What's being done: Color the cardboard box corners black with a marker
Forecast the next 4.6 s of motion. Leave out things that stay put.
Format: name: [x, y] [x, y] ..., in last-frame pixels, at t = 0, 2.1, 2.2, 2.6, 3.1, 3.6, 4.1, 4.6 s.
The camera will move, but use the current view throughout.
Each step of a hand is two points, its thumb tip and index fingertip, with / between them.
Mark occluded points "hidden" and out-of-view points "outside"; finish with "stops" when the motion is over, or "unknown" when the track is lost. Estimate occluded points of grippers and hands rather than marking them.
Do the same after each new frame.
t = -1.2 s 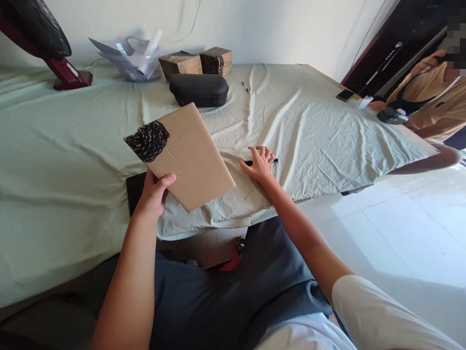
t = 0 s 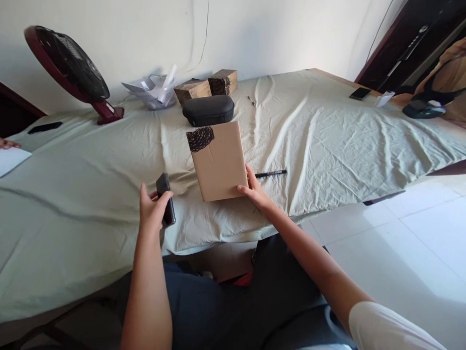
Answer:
cardboard box with a blackened corner: [218, 161] [217, 166] [215, 166] [212, 166] [211, 166] [221, 165] [212, 176] [219, 153]
black smartphone: [166, 198] hidden hidden [170, 201] [172, 202] [164, 209] stops
right hand: [236, 187]/[242, 161] [234, 194]/[235, 163] [234, 194]/[235, 163] [233, 193]/[235, 163] [234, 194]/[236, 162] [256, 169]/[235, 171] [241, 185]/[233, 168] [248, 184]/[236, 168]

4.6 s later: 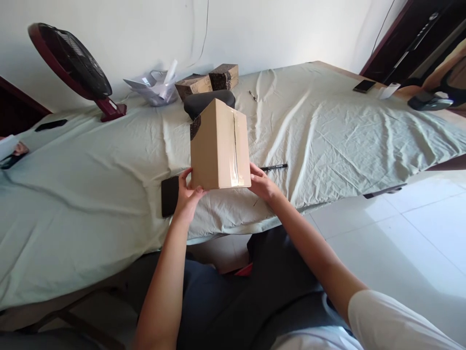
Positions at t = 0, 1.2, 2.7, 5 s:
cardboard box with a blackened corner: [220, 147] [214, 157] [228, 161] hidden
left hand: [201, 187]/[191, 169] [198, 182]/[190, 166] [223, 188]/[191, 168] [216, 199]/[218, 191]

